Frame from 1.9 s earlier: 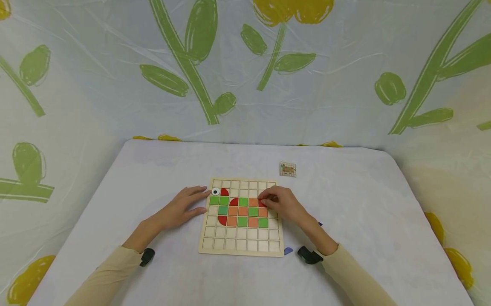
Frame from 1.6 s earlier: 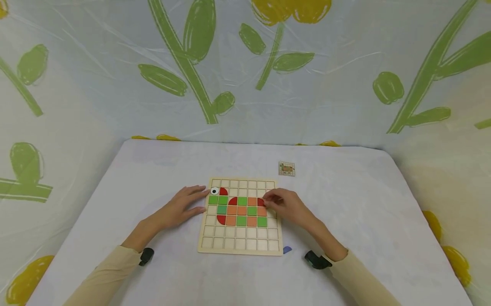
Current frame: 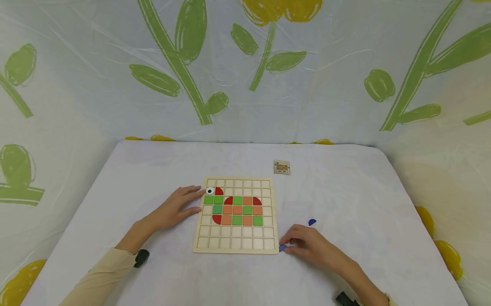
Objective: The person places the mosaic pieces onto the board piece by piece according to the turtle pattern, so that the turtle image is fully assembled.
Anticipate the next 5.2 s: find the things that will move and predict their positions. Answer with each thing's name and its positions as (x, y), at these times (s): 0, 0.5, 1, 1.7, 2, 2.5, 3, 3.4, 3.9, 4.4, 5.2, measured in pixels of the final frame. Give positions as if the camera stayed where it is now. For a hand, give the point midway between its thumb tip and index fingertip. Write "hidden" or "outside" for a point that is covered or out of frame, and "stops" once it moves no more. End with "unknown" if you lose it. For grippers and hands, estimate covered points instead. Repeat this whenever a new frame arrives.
blue semicircle mosaic piece: (282, 247) (283, 245) (273, 224) (267, 211) stops
right hand: (284, 251) (285, 249) (276, 228) (269, 214) (268, 213) (268, 211) (277, 212) (296, 215) (312, 223) (313, 226) (311, 228)

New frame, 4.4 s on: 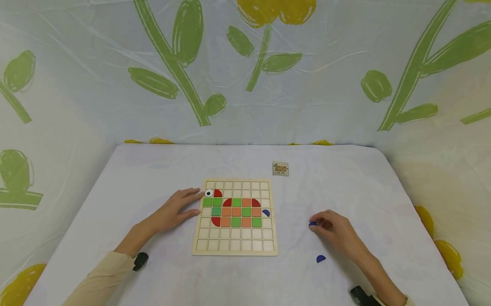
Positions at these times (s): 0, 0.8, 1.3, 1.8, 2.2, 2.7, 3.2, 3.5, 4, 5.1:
blue semicircle mosaic piece: (312, 224) (309, 226) (294, 221) (268, 218) (250, 223) (243, 229) (243, 233) stops
right hand: (312, 227) (310, 229) (295, 223) (270, 222) (251, 226) (243, 234) (243, 236) (245, 236) (255, 234) (306, 254)

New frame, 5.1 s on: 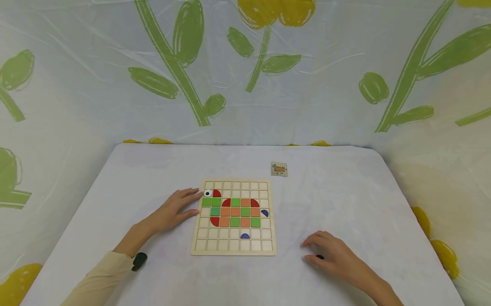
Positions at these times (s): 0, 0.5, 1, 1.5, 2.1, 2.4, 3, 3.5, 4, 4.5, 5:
blue semicircle mosaic piece: (320, 257) (319, 258) (318, 257) (313, 253) (308, 248) (298, 242) (275, 230) (258, 225) (241, 224) (227, 229) (220, 235)
right hand: (306, 255) (318, 261) (318, 262) (320, 264) (307, 253) (299, 247) (275, 235) (259, 229) (240, 229) (225, 234) (219, 237)

